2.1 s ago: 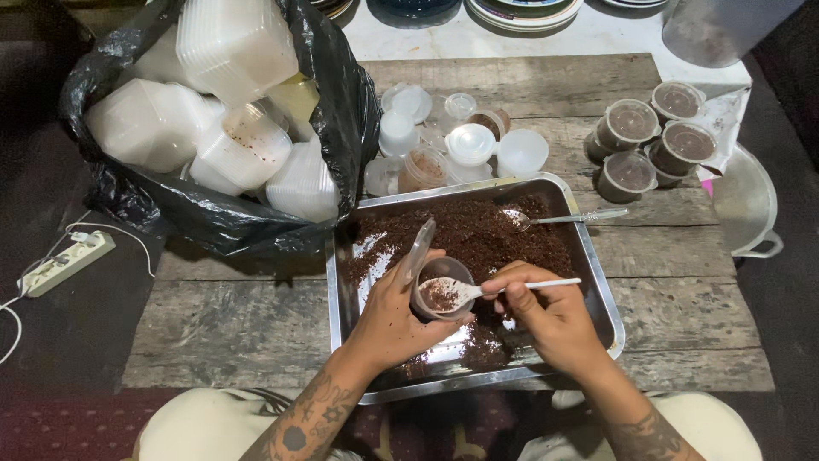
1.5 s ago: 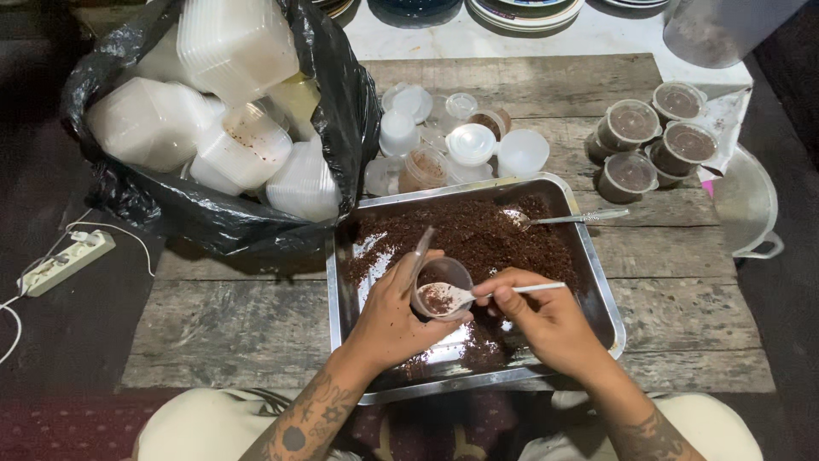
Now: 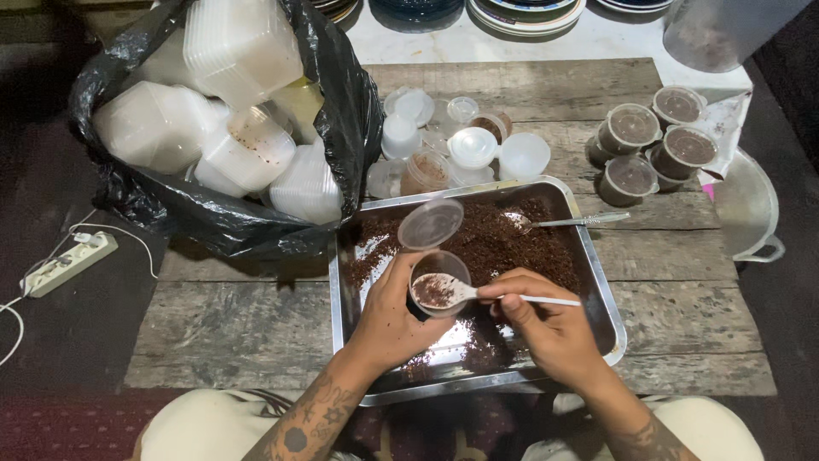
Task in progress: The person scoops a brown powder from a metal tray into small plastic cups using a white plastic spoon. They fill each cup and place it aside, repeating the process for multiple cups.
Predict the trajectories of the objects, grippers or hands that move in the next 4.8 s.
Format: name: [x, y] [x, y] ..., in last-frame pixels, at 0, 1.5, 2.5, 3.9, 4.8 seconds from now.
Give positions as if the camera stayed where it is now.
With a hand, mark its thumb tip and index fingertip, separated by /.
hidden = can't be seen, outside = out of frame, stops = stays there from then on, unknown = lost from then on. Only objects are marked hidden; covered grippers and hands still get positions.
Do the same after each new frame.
right hand: [503, 297]/[479, 296] [498, 297]/[473, 294] [497, 298]/[474, 295] [485, 304]/[465, 300] [486, 301]/[465, 294]

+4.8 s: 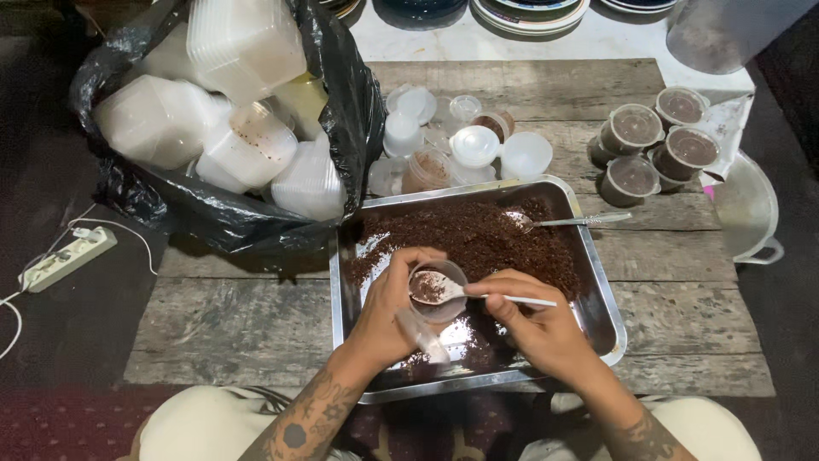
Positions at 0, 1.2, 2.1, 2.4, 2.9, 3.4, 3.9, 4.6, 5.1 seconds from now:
white plastic spoon: [485, 295] [486, 305] [492, 299] [500, 295] [505, 298] [491, 306] stops
right hand: [487, 299]/[466, 293] [483, 320]/[470, 305] [494, 310]/[476, 295] [504, 304]/[486, 292] [507, 311]/[489, 293] [491, 322]/[478, 304] [485, 320]/[473, 302] stops

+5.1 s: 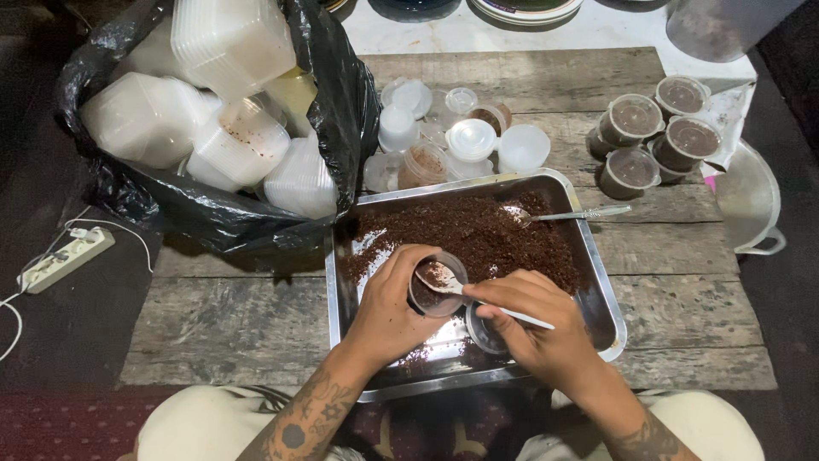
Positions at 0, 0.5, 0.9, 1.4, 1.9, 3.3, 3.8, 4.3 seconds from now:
clear plastic cup with hinged lid: [438, 284] [436, 283] [435, 281] [418, 264] [395, 246] [430, 279] [432, 270] [436, 277]
white plastic spoon: [484, 300] [484, 301] [480, 301] [549, 269] [541, 260] [506, 273] [494, 296] [485, 301]
left hand: [456, 300]/[442, 253] [457, 298]/[443, 257] [454, 297]/[438, 254] [445, 287]/[409, 235] [421, 265]/[375, 221] [451, 304]/[427, 247] [448, 297]/[429, 234] [455, 302]/[434, 245]
right hand: [481, 314]/[468, 296] [482, 314]/[468, 299] [476, 316]/[463, 297] [558, 278]/[538, 262] [538, 264]/[529, 263] [518, 275]/[496, 266] [493, 313]/[485, 285] [483, 316]/[473, 311]

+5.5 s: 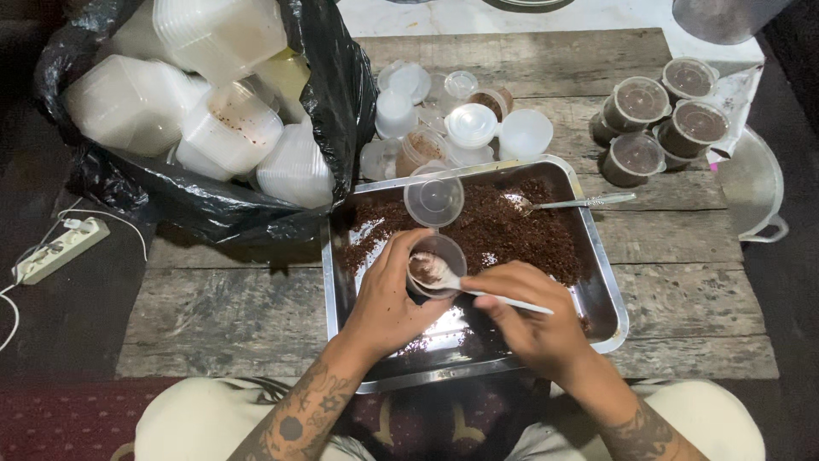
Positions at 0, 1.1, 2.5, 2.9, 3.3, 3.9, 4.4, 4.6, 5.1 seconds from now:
white plastic spoon: [480, 291] [488, 284] [501, 280] [502, 276] [493, 278] [497, 276] [495, 282] [504, 268] [487, 281]
left hand: [453, 292]/[432, 232] [457, 300]/[428, 231] [464, 301]/[434, 231] [463, 298]/[434, 238] [457, 302]/[443, 238] [460, 301]/[447, 240] [458, 290]/[421, 235] [456, 295]/[420, 238] [462, 301]/[440, 246]
right hand: [479, 302]/[465, 288] [488, 295]/[473, 279] [510, 282]/[486, 279] [510, 279]/[489, 277] [498, 276]/[476, 279] [503, 275]/[482, 274] [502, 289]/[475, 279] [521, 269]/[492, 262] [493, 280]/[469, 279]

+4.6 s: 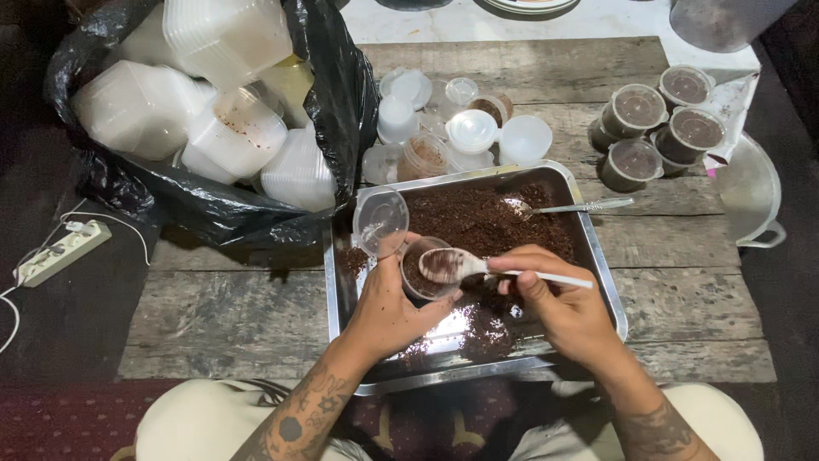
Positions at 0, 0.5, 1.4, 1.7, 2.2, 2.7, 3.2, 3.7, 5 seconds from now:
white plastic spoon: [504, 270] [487, 284] [492, 283] [492, 277] [483, 281] [488, 274] [500, 269] [485, 281] [566, 250]
left hand: [457, 297]/[421, 241] [462, 303]/[441, 249] [466, 308]/[446, 253] [462, 307]/[439, 242] [457, 300]/[433, 253] [457, 301]/[448, 249] [465, 309]/[444, 247] [445, 306]/[437, 243] [456, 294]/[431, 238]
right hand: [521, 271]/[492, 265] [493, 282]/[470, 282] [500, 280]/[476, 282] [502, 276]/[476, 275] [485, 284]/[464, 279] [492, 274]/[470, 272] [514, 265]/[486, 264] [488, 280]/[467, 274] [583, 243]/[553, 247]

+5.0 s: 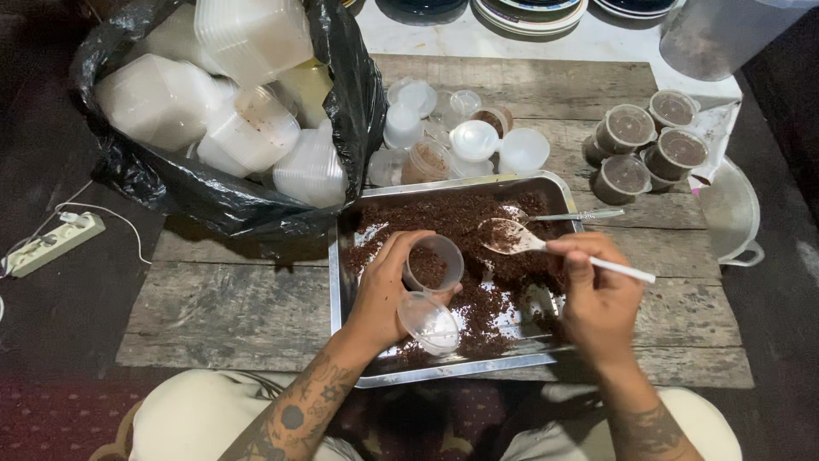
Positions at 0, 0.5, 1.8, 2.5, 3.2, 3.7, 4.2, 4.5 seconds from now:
white plastic spoon: [563, 252] [489, 279] [501, 266] [484, 281] [496, 274] [493, 275] [486, 277] [486, 280]
right hand: [579, 246]/[551, 249] [494, 281]/[477, 278] [512, 263]/[491, 261] [480, 280]/[467, 274] [503, 267]/[483, 270] [500, 272]/[478, 276] [490, 275]/[471, 277] [488, 277]/[468, 278]

